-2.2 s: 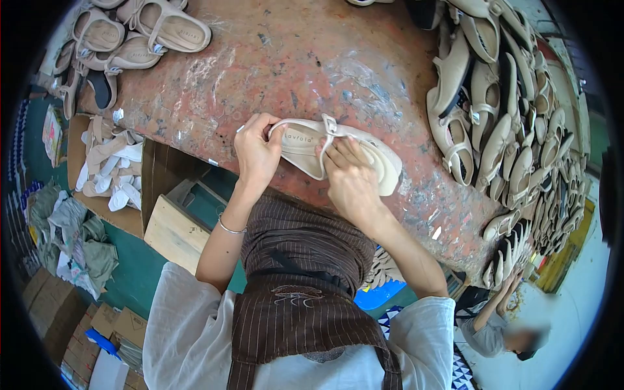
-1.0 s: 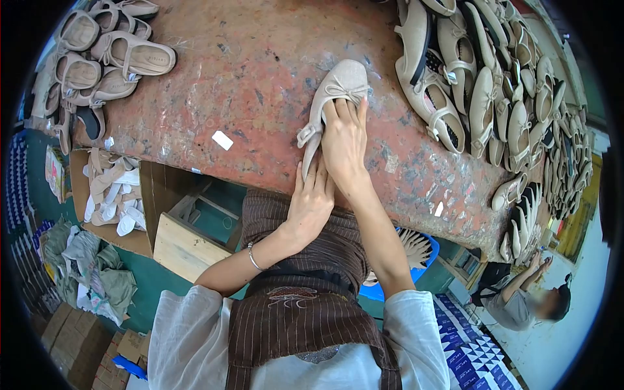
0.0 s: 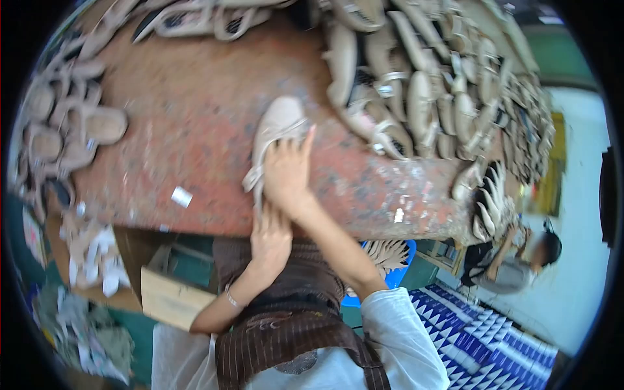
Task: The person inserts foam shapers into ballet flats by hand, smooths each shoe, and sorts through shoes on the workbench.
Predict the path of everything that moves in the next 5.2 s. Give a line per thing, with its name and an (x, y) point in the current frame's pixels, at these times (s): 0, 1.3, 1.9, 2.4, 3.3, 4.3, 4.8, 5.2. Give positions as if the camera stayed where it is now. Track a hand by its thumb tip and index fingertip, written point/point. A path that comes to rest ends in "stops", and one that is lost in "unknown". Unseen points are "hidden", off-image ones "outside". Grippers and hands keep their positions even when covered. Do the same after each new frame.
beige ballet flat with bow and strap: (277, 146) hidden (55, 147) stops
beige ballet flat with bow and strap: hidden outside outside (233, 166) (239, 189) (232, 188) (241, 186) (245, 180)
beige foam insole with white underside: hidden (479, 102) (436, 202) (349, 238) (296, 193) (245, 192) (252, 189) (246, 179)
left hand: (283, 225)/(280, 203) outside outside (241, 156)/(241, 150) (208, 206)/(179, 185) (194, 188)/(187, 186) (186, 185)/(185, 188) (197, 209)/(196, 218)
right hand: (271, 156)/(277, 146) (491, 124)/(486, 99) (450, 180)/(430, 166) (355, 254)/(346, 215) (282, 202)/(271, 187) (223, 202)/(213, 194) (231, 207)/(208, 202) (248, 184)/(238, 168)

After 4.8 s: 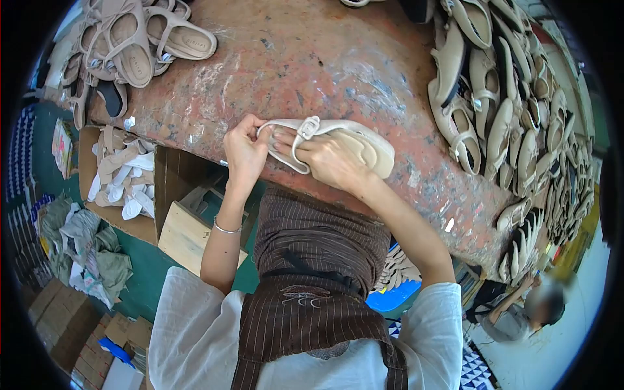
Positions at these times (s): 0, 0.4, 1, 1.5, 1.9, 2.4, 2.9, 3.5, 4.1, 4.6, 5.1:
beige ballet flat with bow and strap: (327, 144) (335, 134) (339, 118) (337, 118) (338, 121) (341, 117) (340, 117) (343, 113) (336, 101) (335, 25) hidden
beige foam insole with white underside: (336, 150) (341, 138) (343, 154) (337, 127) (339, 120) (341, 117) (340, 115) (331, 115) (324, 115) hidden hidden
left hand: (267, 125)/(264, 128) (273, 152)/(268, 161) (349, 188)/(349, 156) (341, 192)/(341, 166) (337, 195)/(337, 168) (337, 192)/(336, 167) (337, 195)/(337, 171) (338, 196)/(335, 167) (333, 161)/(330, 137) unknown
right hand: (309, 162)/(286, 149) (340, 143)/(336, 124) (353, 171)/(345, 151) (333, 148)/(331, 122) (332, 143)/(330, 116) (332, 133)/(342, 104) (328, 157)/(332, 122) (326, 132)/(341, 124) (358, 156)/(346, 130) (410, 211)/(424, 198) (407, 197)/(418, 187)

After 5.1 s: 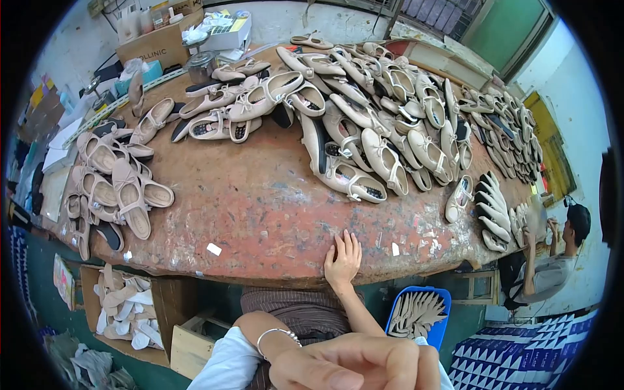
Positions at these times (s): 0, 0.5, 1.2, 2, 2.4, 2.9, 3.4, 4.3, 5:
heap of beige ballet flats: (371, 122) (371, 122) (371, 122) (371, 122) (371, 122) (401, 136) (398, 138) (335, 134) (279, 123)
left hand: (317, 373)/outside outside outside/(443, 370) (508, 7)/(524, 8) (442, 55)/(436, 52) (429, 71)/(422, 78) (423, 80)/(417, 84) (361, 59)/(352, 66) (226, 37)/(230, 33)
right hand: (333, 247)/(337, 236) (334, 248)/(336, 238) (334, 249)/(335, 236) (372, 230)/(365, 221) (474, 138)/(470, 142) (462, 116)/(455, 116) (453, 123)/(449, 123) (397, 90)/(396, 91) (284, 61)/(280, 58)

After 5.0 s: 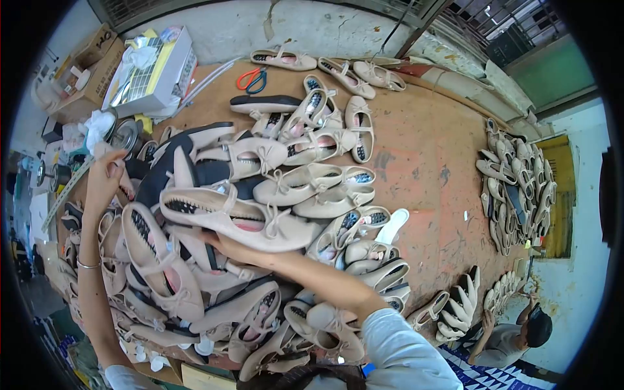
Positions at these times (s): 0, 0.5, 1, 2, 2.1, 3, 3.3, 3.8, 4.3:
heap of beige ballet flats: (229, 239) (302, 182) (302, 182) (223, 227) (226, 222) (255, 227) stops
beige ballet flat with patterned lining: (284, 60) (284, 60) (283, 77) hidden hidden hidden hidden hidden hidden
beige ballet flat with patterned lining: (379, 76) (379, 76) (374, 99) hidden hidden hidden hidden hidden hidden
beige ballet flat with patterned lining: (427, 311) (427, 311) (427, 311) (427, 311) (427, 311) (427, 311) (427, 311) (427, 311) (402, 324)
left hand: (120, 169)/(123, 151) (292, 74)/(295, 58) (278, 84)/(275, 75) (135, 250)/(119, 236) (135, 245)/(119, 233) (156, 353)/(128, 349) (227, 380)/(203, 373) (328, 363)/(341, 346) (356, 348)/(386, 331)
right hand: (202, 236)/(197, 220) (360, 96)/(367, 76) (354, 107)/(351, 105) (361, 119)/(362, 105) (365, 122)/(365, 108) (152, 254)/(118, 185) (332, 374)/(321, 356) (418, 346)/(423, 338) (386, 332)/(398, 316)

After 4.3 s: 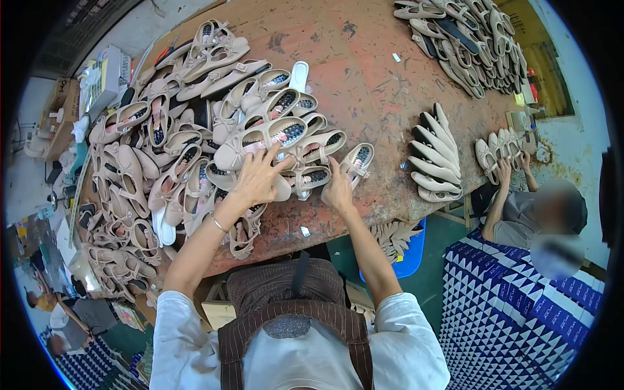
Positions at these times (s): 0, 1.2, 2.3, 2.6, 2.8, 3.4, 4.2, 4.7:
beige ballet flat with patterned lining: hidden hidden (293, 128) (290, 129) (289, 128) (111, 121) hidden hidden
beige ballet flat with patterned lining: hidden hidden (270, 105) (270, 104) (269, 106) (86, 105) hidden hidden
beige ballet flat with patterned lining: hidden hidden hidden (312, 119) (311, 120) (288, 119) (305, 132) (334, 113)
beige ballet flat with patterned lining: hidden hidden (295, 95) (295, 95) (295, 95) (295, 95) (269, 98) (84, 153)
left hand: (270, 186)/(291, 157) (96, 151)/(96, 131) (280, 133)/(273, 113) (281, 129)/(272, 106) (279, 132)/(267, 117) (97, 137)/(89, 121) (259, 118)/(261, 103) (119, 202)/(101, 184)
right hand: (330, 181)/(334, 159) (227, 143)/(225, 131) (309, 148)/(316, 126) (309, 143)/(314, 123) (311, 143)/(313, 124) (285, 145)/(303, 122) (295, 155)/(314, 144) (329, 150)/(346, 130)

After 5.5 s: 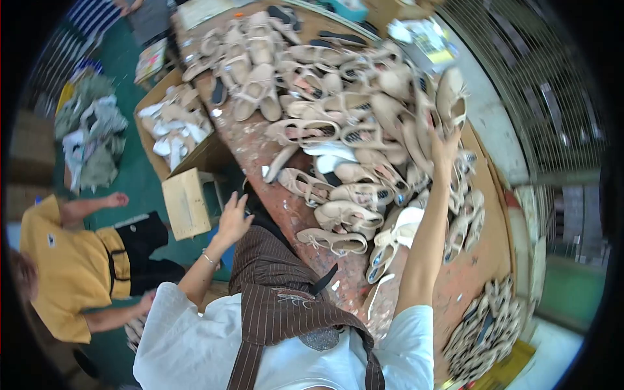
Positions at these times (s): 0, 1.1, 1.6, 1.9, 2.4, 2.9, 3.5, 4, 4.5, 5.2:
beige ballet flat with bow and strap: (255, 93) (255, 93) (255, 93) (257, 87) (230, 60) (219, 63) (218, 65) (218, 66) (221, 70) (226, 68)
left hand: (250, 217)/(244, 194) (209, 166)/(211, 167) (239, 135)/(221, 112) (265, 94)/(243, 73) (235, 62)/(235, 40) (233, 87)/(234, 75) (233, 86)/(234, 75) (235, 85)/(237, 74) (236, 84)/(237, 72) (184, 163)/(181, 168)
right hand: (435, 130)/(456, 123) (409, 191)/(421, 194) (302, 173)/(317, 163) (232, 198)/(234, 196) (240, 210)/(247, 210) (238, 198)/(242, 199) (218, 169)/(224, 167) (250, 187)/(256, 188) (239, 175)/(245, 177) (239, 184)/(248, 188)

